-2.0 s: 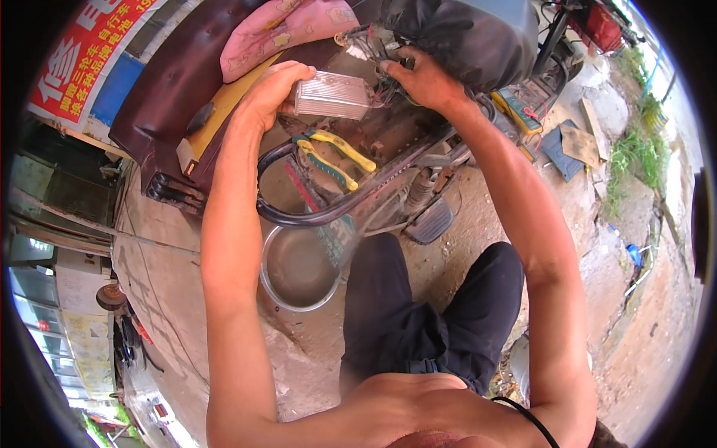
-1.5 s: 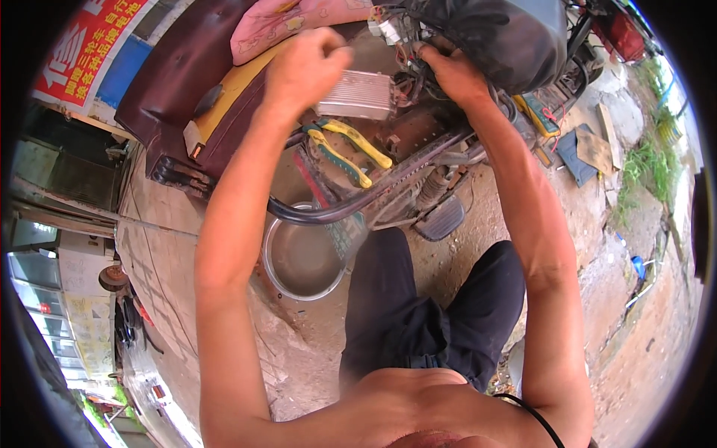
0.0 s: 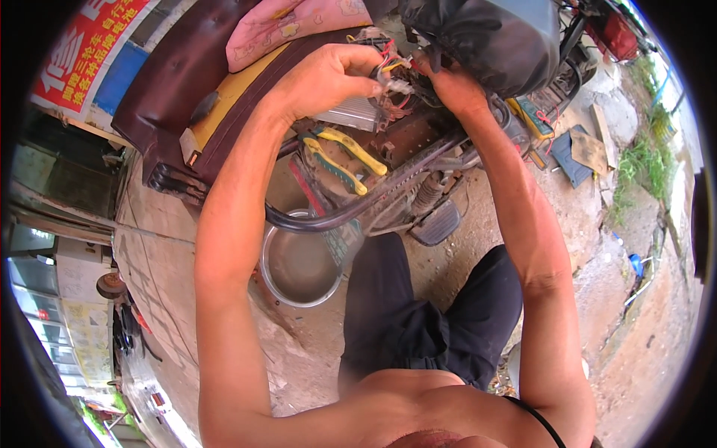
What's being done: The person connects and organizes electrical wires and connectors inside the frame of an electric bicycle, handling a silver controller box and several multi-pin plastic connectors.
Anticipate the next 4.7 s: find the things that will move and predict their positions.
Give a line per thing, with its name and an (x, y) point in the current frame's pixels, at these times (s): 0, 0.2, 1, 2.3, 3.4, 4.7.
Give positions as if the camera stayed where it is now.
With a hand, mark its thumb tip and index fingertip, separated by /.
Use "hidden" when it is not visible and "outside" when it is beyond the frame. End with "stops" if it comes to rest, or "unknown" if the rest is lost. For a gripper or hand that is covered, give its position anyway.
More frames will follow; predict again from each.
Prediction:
silver ribbed controller box: (352, 113) (352, 113) (352, 113) (352, 113) (352, 113) (339, 129)
wire bundle with white connectors: (395, 76) (399, 73) (395, 71) (400, 72) (409, 82) (444, 122)
left hand: (379, 92)/(394, 85) (373, 96)/(391, 87) (379, 84)/(380, 86) (383, 61)/(370, 74) (386, 98)/(394, 88) (379, 110)/(368, 83)
right hand: (420, 55)/(428, 45) (426, 56)/(431, 40) (397, 75)/(408, 57) (432, 100)/(446, 58) (423, 90)/(430, 67) (456, 111)/(451, 102)

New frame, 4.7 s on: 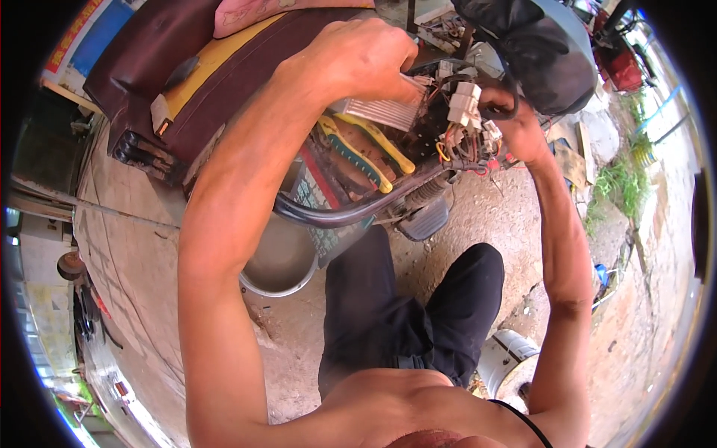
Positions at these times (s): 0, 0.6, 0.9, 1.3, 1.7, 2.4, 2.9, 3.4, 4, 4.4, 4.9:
silver ribbed controller box: (383, 110) (404, 107) (398, 97) (408, 52) (368, 45) (367, 45) (367, 45) (372, 51) (411, 90) stops
wire bundle with white connectors: (467, 121) (447, 108) (444, 108) (443, 97) (430, 78) (416, 77) (416, 75) (424, 86) (428, 103) (434, 110) (440, 113)
left hand: (407, 96)/(395, 65) (406, 93)/(398, 68) (390, 90)/(379, 64) (390, 51)/(378, 29) (360, 35)/(346, 23) (355, 32)/(345, 25) (355, 33)/(344, 26) (360, 39)/(352, 29) (423, 53)/(406, 43) (445, 69)/(429, 61) (435, 77)/(428, 68)
right hand: (479, 111)/(473, 101) (444, 87)/(458, 57) (455, 87)/(464, 59) (467, 92)/(465, 77) (456, 75)/(456, 62) (464, 69)/(451, 53) (438, 69)/(467, 53) (444, 76)/(463, 57) (456, 87)/(470, 59) (456, 90)/(463, 58) (465, 84)/(468, 74)

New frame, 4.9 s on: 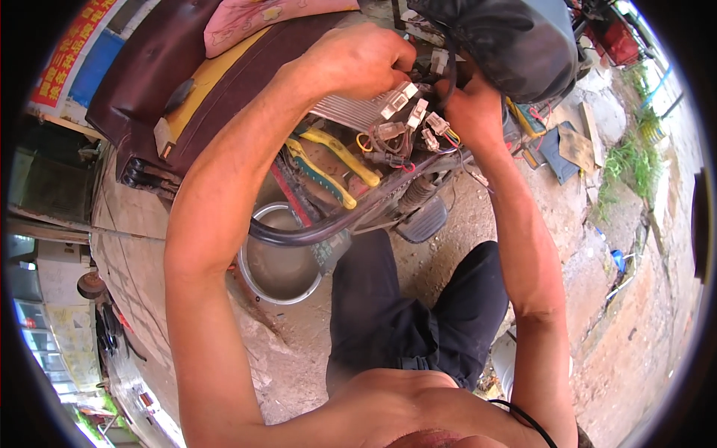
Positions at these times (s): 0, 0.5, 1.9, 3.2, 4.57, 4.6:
wire bundle with white connectors: (414, 114) (414, 116) (407, 113) (430, 115) (422, 108) (422, 108)
left hand: (401, 79)/(394, 70) (409, 77)/(396, 74) (398, 67)/(396, 57) (419, 73)/(413, 72) (421, 69)/(421, 57) (420, 68)/(419, 58)
right hand: (439, 80)/(443, 69) (440, 94)/(434, 62) (413, 86)/(407, 76) (451, 80)/(442, 67) (430, 66)/(439, 55) (432, 66)/(441, 57)

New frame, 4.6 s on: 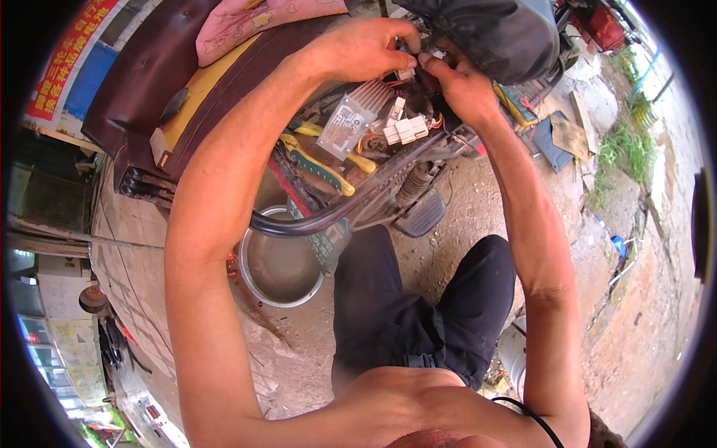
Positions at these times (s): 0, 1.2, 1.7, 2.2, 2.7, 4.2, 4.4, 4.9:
left hand: (410, 62)/(410, 52) (389, 59)/(393, 46) (387, 56)/(381, 53) (394, 66)/(393, 58) (387, 70)/(390, 66) (388, 58)/(392, 51) (396, 59)/(397, 48) (386, 66)/(384, 57)
right hand: (422, 60)/(430, 51) (401, 78)/(408, 68) (398, 83)/(407, 75) (400, 89)/(410, 84) (403, 90)/(416, 84) (401, 83)/(404, 76) (402, 81)/(408, 73) (402, 86)/(403, 69)

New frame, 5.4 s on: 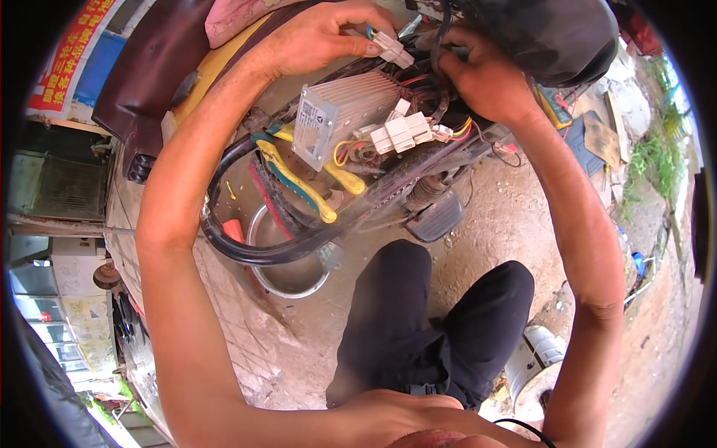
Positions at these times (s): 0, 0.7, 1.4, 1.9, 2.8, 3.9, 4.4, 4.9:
wire bundle with white connectors: (418, 99) (422, 106) stops
yellow and green pliers: (301, 169) (301, 169) (210, 126) (256, 140) stops
left hand: (377, 48)/(391, 41) (417, 32)/(417, 23) (407, 18)/(400, 33) (407, 22)/(398, 29) (415, 19)/(403, 28) (412, 15)/(406, 16) (407, 12)/(401, 15) (406, 21)/(405, 20)
right hand: (439, 55)/(432, 45) (400, 62)/(419, 38) (414, 55)/(411, 29) (417, 60)/(421, 41) (419, 58)/(424, 42) (419, 62)/(424, 46) (411, 53)/(421, 37) (419, 64)/(420, 53)

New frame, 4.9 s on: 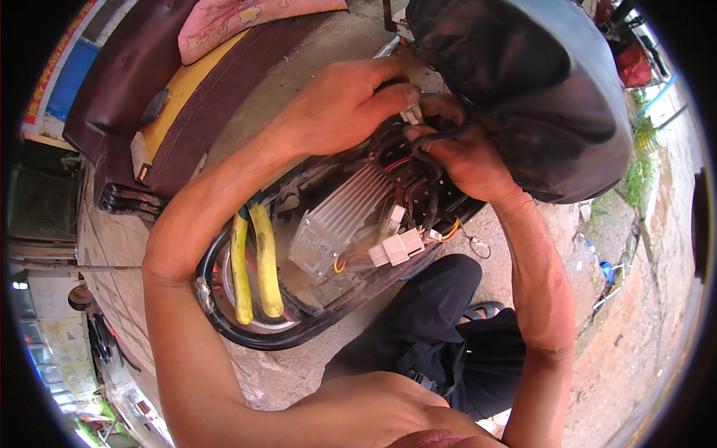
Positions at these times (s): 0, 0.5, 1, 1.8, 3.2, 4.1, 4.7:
wire bundle with white connectors: (411, 190) (410, 193) (410, 194) (410, 174) (412, 185) stops
left hand: (408, 94)/(403, 86) (407, 105)/(400, 91) (403, 107)/(408, 97) (369, 71)/(377, 62) (382, 154)/(410, 134) (415, 108)/(423, 86) (383, 163)/(372, 152)
right hand: (413, 140)/(415, 124) (414, 142)/(415, 130) (420, 146)/(420, 127) (423, 131)/(425, 109) (437, 124)/(429, 106) (423, 144)/(413, 103) (427, 124)/(418, 106)

